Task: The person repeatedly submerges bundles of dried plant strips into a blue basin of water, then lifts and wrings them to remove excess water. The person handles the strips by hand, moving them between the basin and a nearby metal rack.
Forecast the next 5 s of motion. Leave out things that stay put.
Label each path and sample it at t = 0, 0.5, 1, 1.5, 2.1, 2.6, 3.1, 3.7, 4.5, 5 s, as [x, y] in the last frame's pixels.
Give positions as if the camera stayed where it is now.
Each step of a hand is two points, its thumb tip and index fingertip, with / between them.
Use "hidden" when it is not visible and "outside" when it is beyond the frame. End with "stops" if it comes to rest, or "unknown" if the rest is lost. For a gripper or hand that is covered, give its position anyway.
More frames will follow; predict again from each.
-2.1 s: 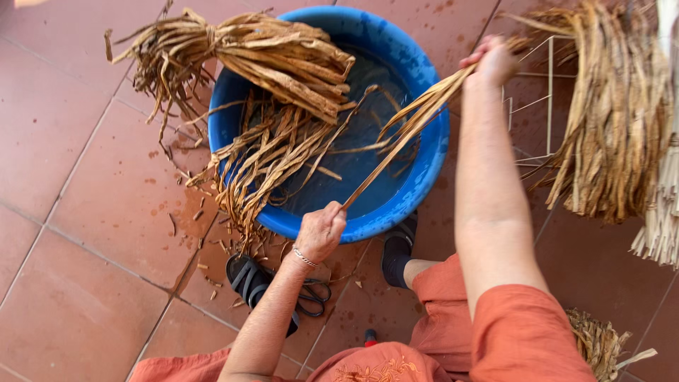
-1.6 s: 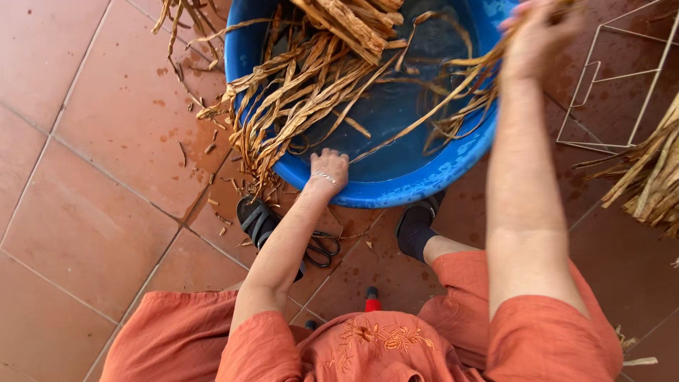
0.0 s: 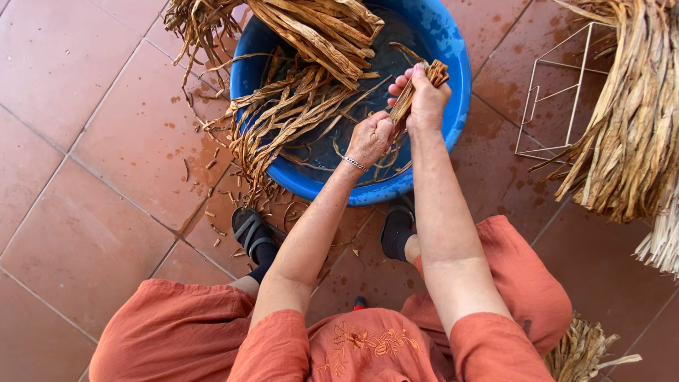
bunch of wet brown plant strips: [406, 102] [439, 82] [462, 72] [407, 138] [391, 137] [371, 128] [366, 109] [366, 97] [382, 49] [429, 71]
left hand: [387, 120]/[393, 132] [369, 144]/[373, 153] [350, 163]/[349, 166] [339, 137]/[339, 124] [351, 166]/[350, 166] [342, 121]/[346, 118] [305, 57]/[311, 60] [329, 50]/[337, 54] [342, 98]/[344, 110] [357, 132]/[361, 143]
right hand: [422, 64]/[411, 72] [500, 5]/[484, 13] outside [356, 151]/[353, 142] [364, 118]/[361, 117] [348, 114]/[345, 108] [282, 46]/[296, 9] [318, 30]/[323, 32] outside outside

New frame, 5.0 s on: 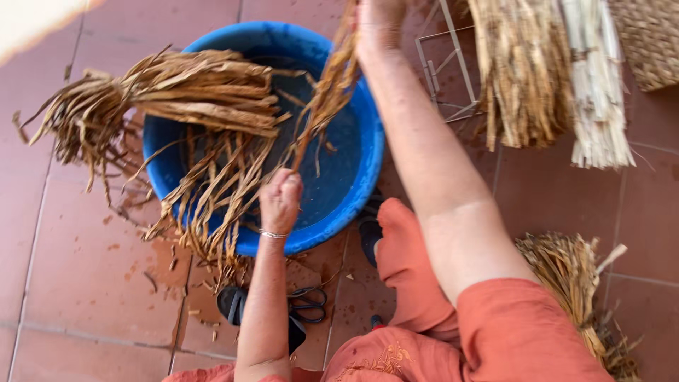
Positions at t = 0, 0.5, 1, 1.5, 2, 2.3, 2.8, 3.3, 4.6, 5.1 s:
bunch of wet brown plant strips: [329, 93] [365, 59] [356, 90] [347, 121] [322, 121] [318, 121] [319, 122] [290, 101] [312, 91] [345, 86]
left hand: [292, 174]/[301, 181] [301, 204]/[305, 207] [298, 178]/[295, 171] [300, 144]/[301, 136] [297, 125]/[297, 117] [292, 104]/[303, 106] [298, 103]/[309, 100] [283, 113]/[288, 117] [277, 178]/[283, 182] [283, 208]/[290, 215]

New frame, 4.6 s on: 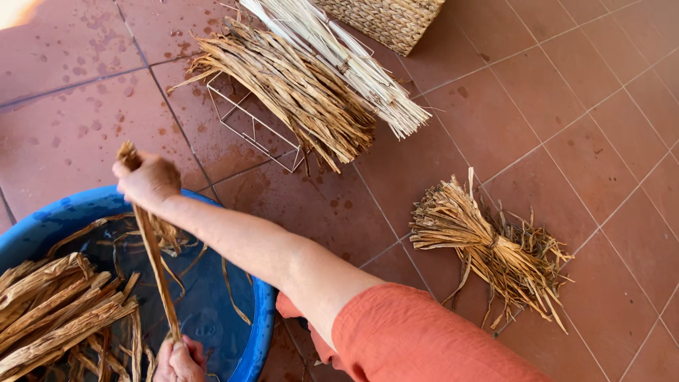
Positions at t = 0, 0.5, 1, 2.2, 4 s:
bunch of wet brown plant strips: [151, 233] [179, 208] [187, 213] [173, 259] [205, 143]
left hand: [178, 337]/[189, 334] [204, 364]/[218, 362] [251, 342]/[241, 340] [135, 267]/[146, 256] [246, 346]/[248, 344]
right hand: [110, 164]/[114, 174] [155, 125]/[157, 136] [140, 184]/[147, 188] [128, 269]/[124, 270] [172, 59]/[175, 66]

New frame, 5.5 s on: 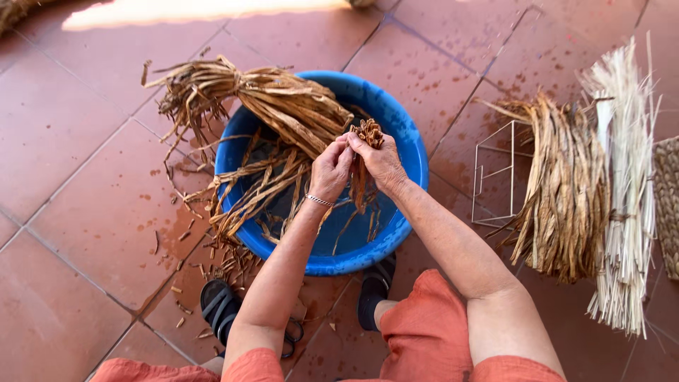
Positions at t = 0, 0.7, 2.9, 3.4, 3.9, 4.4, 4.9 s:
bunch of wet brown plant strips: [362, 175] [361, 165] [402, 169] [383, 205] [380, 191] [385, 182] [308, 186]
left hand: [350, 146]/[355, 140] [349, 133]/[361, 139] [319, 228]/[320, 225] [327, 212]/[326, 212] [347, 202]/[346, 191] [347, 195]/[341, 196] [293, 143]/[300, 144]
right hand: [351, 135]/[345, 139] [354, 107]/[355, 113] [401, 137]/[408, 132] [363, 179]/[364, 176] [362, 168]/[363, 160] [370, 149]/[371, 145] [283, 153]/[291, 134]

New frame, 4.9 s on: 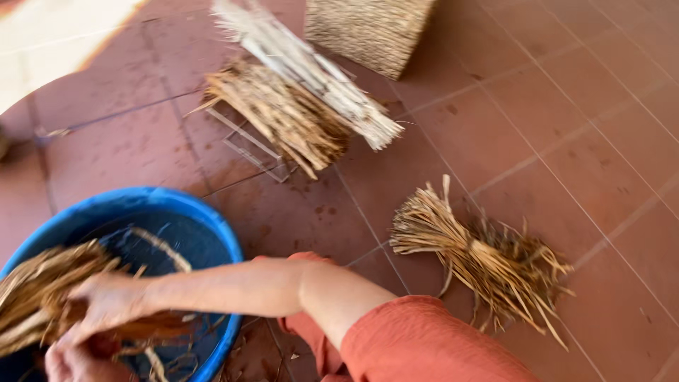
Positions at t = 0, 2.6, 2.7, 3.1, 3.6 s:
bunch of wet brown plant strips: [133, 327] hidden hidden [238, 250] [209, 261]
left hand: [70, 323]/[80, 314] [225, 325]/[219, 322] [226, 320]/[212, 316] [223, 334]/[219, 331] [214, 314]/[179, 320]

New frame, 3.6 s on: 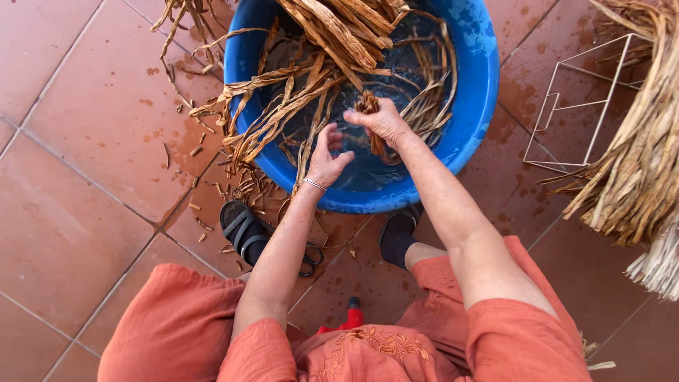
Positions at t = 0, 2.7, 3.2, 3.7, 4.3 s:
bunch of wet brown plant strips: [408, 127] [423, 44] [395, 158] [633, 127] [627, 148]
left hand: [356, 154]/[336, 122] [331, 95]/[330, 94] [334, 128]/[329, 116] [605, 105]/outside [388, 161]/[390, 150]

